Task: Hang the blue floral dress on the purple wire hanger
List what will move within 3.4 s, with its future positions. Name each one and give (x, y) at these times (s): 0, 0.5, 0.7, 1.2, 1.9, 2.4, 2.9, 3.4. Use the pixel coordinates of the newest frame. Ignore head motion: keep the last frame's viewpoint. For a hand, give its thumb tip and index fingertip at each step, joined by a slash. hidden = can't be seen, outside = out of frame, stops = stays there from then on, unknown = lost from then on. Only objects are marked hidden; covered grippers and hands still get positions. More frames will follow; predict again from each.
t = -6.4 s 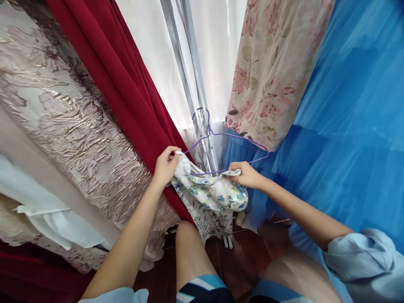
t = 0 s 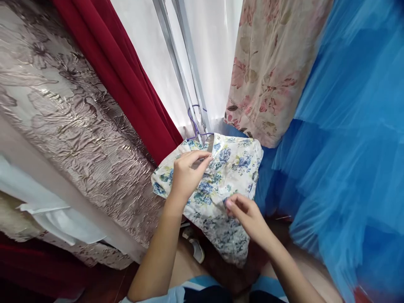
blue floral dress: (218, 189) (209, 192) (211, 192) (211, 178) (235, 223) (240, 229) (216, 202) (192, 192)
left hand: (211, 160)/(212, 158) (199, 164)/(209, 159) (199, 165)/(212, 159) (165, 142)/(162, 137) (209, 193)/(213, 194) (225, 223)/(225, 229) (169, 209)/(176, 209) (129, 175)/(136, 175)
right hand: (228, 202)/(227, 209) (202, 164)/(204, 170) (203, 165)/(205, 171) (217, 175)/(221, 180) (216, 223)/(214, 204) (241, 180)/(237, 180) (217, 141)/(221, 147) (221, 145)/(222, 152)

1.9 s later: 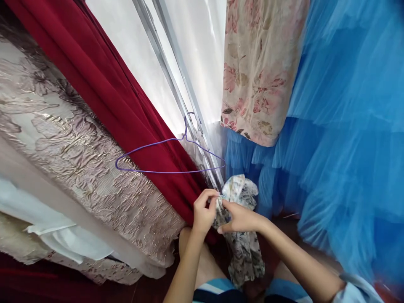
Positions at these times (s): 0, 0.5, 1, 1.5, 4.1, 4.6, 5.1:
blue floral dress: (241, 226) (246, 232) (219, 205) (195, 198) (211, 216) (204, 220) (214, 212)
purple wire hanger: (178, 156) (178, 156) (178, 156) (178, 156) hidden hidden (206, 160)
left hand: (212, 197)/(216, 198) (231, 226)/(232, 232) (173, 216)/(181, 216) (132, 187)/(138, 185) unknown
right hand: (222, 227)/(218, 208) (242, 181)/(239, 181) (216, 145)/(220, 150) (219, 148)/(221, 155) (245, 239)/(242, 230) (237, 238)/(234, 231) (223, 261)/(225, 256)

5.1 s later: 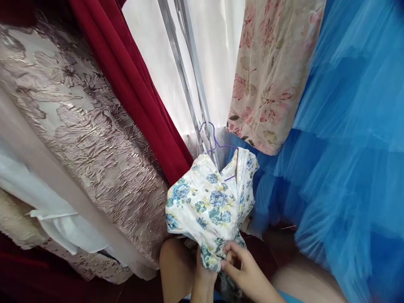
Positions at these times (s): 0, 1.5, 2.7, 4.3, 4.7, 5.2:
blue floral dress: (215, 215) (211, 209) (216, 209) (226, 214) (235, 251) (232, 223)
left hand: (199, 228)/(208, 219) (209, 242)/(205, 235) (245, 260)/(244, 267) unknown
right hand: (220, 264)/(222, 260) (231, 244)/(231, 249) (225, 159)/(223, 159) (229, 222)/(227, 219) (230, 240)/(228, 235) (245, 171)/(244, 171)

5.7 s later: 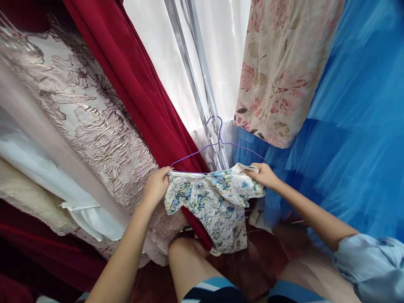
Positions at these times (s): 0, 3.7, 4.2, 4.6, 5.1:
blue floral dress: (215, 204) (207, 208) (216, 202) (226, 192) (220, 186)
right hand: (244, 171)/(252, 176) (227, 216)/(230, 221) (235, 221)/(244, 228) (228, 235)/(239, 245) (237, 227)/(246, 239)

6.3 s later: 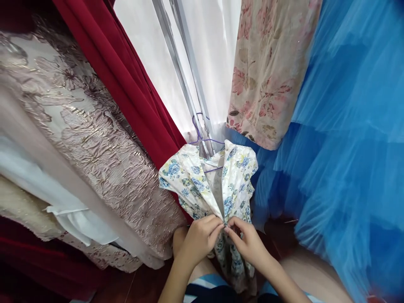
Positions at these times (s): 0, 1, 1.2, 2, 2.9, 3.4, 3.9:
blue floral dress: (216, 198) (224, 187) (218, 188) (212, 187) (224, 235) (236, 219) (200, 202)
left hand: (220, 224)/(222, 232) (201, 157)/(201, 161) (205, 163)/(204, 168) (177, 151)/(170, 153) (223, 194)/(223, 192) (203, 220)/(204, 226) (147, 174)/(154, 173)
right hand: (227, 228)/(229, 234) (242, 222)/(243, 225) (221, 187)/(220, 191) (211, 174)/(211, 181) (223, 219)/(219, 217) (247, 162)/(247, 162) (234, 169)/(234, 171)

